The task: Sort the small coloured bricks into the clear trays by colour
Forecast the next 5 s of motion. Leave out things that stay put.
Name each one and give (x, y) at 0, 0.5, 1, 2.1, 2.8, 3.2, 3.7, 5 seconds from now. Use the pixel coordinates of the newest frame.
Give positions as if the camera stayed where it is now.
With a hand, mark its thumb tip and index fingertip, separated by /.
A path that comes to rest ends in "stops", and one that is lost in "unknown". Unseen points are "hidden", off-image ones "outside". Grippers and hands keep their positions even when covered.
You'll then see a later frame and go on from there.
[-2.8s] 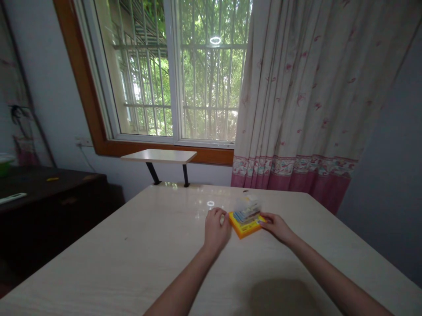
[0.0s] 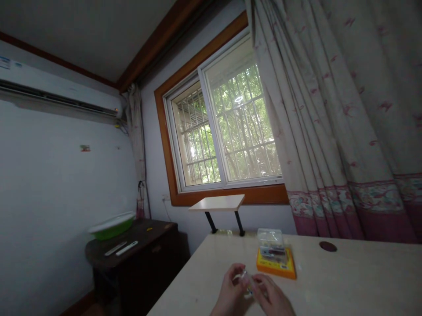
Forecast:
small clear plastic box: (247, 282) (253, 293) (252, 293) (251, 278) (254, 281) (253, 281) (254, 274) (231, 255)
left hand: (247, 282)/(244, 269) (254, 286)/(252, 274) (252, 282)/(250, 270) (240, 271)/(241, 262) (249, 291)/(244, 268) (248, 292)/(245, 268) (253, 286)/(248, 268) (226, 251)/(224, 250)
right hand: (252, 285)/(249, 283) (254, 291)/(252, 292) (258, 290)/(256, 287) (265, 283)/(261, 273) (271, 295)/(263, 273) (273, 297)/(262, 275) (266, 287)/(262, 268) (266, 301)/(255, 284)

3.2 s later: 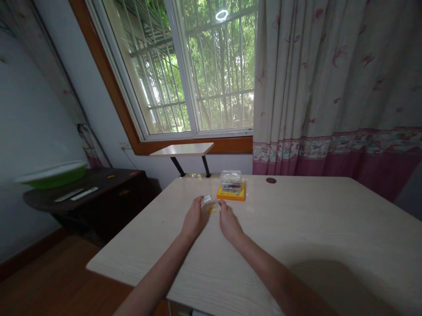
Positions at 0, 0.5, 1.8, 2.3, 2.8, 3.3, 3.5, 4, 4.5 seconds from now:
small clear plastic box: (211, 205) (212, 202) (196, 191) (200, 188) (209, 187) hidden hidden hidden (207, 187)
clear plastic box: (231, 176) (231, 176) (231, 176) (229, 175) (227, 172) (215, 196) (215, 198) (215, 199) (217, 202)
left hand: (205, 212)/(205, 198) (210, 209)/(207, 198) (190, 188)/(189, 188) (199, 194)/(199, 187) (208, 193)/(209, 185) (215, 202)/(212, 188) (218, 205)/(212, 188) (220, 211)/(215, 191) (219, 212)/(216, 193)
right hand: (224, 213)/(218, 201) (220, 208)/(219, 197) (219, 215)/(212, 207) (229, 180)/(233, 165) (229, 179)/(234, 166) unknown

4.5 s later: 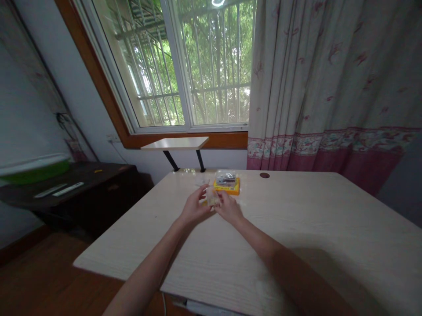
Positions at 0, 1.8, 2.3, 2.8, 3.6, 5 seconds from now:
clear plastic box: (212, 197) (205, 188) (187, 191) (181, 191) (182, 184) (188, 181)
clear plastic box: (227, 177) (227, 177) (227, 177) (227, 177) (225, 176) (212, 195)
left hand: (214, 207)/(211, 188) (209, 196)/(203, 184) (183, 186)/(176, 185) (178, 188)/(168, 186) (185, 190)/(185, 185) (216, 200)/(209, 186)
right hand: (218, 204)/(217, 195) (215, 203)/(211, 190) (218, 203)/(214, 194) (218, 204)/(213, 195) (231, 177)/(229, 167) (220, 204)/(219, 194)

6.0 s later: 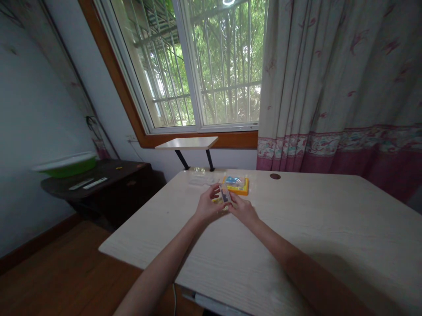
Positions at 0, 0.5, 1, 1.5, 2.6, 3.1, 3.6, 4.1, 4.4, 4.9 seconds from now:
clear plastic box: (225, 194) (227, 194) (226, 195) (227, 195) (223, 193) (221, 193) (221, 194) (223, 189) (223, 190) (196, 187)
left hand: (228, 205)/(222, 185) (226, 205)/(224, 185) (228, 206)/(225, 187) (229, 205)/(224, 186) (216, 198)/(219, 190) (215, 200)/(220, 189) (223, 204)/(220, 184) (224, 198)/(216, 182) (222, 198)/(218, 185) (195, 183)/(188, 178)
right hand: (231, 205)/(228, 192) (231, 205)/(229, 189) (230, 206)/(228, 194) (231, 204)/(228, 200) (235, 202)/(233, 190) (234, 205)/(227, 192) (231, 204)/(225, 191) (233, 196)/(236, 184) (232, 197)/(234, 193) (232, 197)/(230, 196)

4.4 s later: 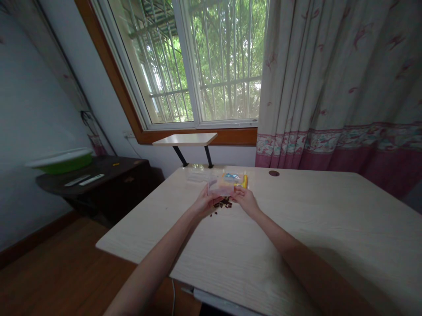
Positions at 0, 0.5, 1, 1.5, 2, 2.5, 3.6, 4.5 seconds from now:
clear plastic box: (222, 187) (194, 183) (184, 187) (189, 185) stops
flat clear plastic box: (234, 176) (234, 176) (234, 176) (232, 178) (228, 184) (223, 191) (227, 196) (227, 187)
left hand: (220, 195)/(216, 182) (193, 180)/(186, 174) (185, 187)/(182, 184) (192, 190)/(189, 184) (216, 190)/(214, 182) (225, 198)/(219, 180) (222, 204)/(223, 184) (216, 193)/(213, 181)
right hand: (231, 194)/(232, 190) (230, 193)/(228, 193) (232, 193)/(230, 193) (238, 180)/(237, 174) (235, 191)/(236, 183) (229, 199)/(229, 190) (235, 201)/(232, 194) (239, 197)/(236, 189)

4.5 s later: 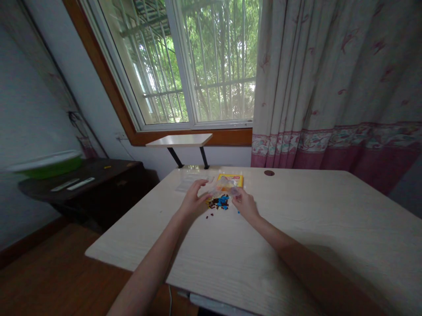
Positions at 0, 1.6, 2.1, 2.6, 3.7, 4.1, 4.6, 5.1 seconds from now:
yellow plastic box: (230, 182) (230, 182) (228, 183) (222, 183) (213, 184) (216, 184) (219, 182) (224, 183)
flat clear plastic box: (222, 188) (174, 197) stops
left hand: (211, 195)/(208, 182) (168, 194)/(163, 197) (170, 186)/(166, 185) (213, 191)/(209, 184) (211, 197)/(203, 177) (212, 202)/(206, 178) (212, 201)/(210, 179) (211, 204)/(211, 183)
right hand: (235, 197)/(232, 190) (233, 198)/(227, 196) (234, 193)/(234, 179) (231, 190)/(230, 182) (227, 198)/(223, 192) (236, 197)/(232, 190) (238, 195)/(236, 193) (244, 192)/(240, 194)

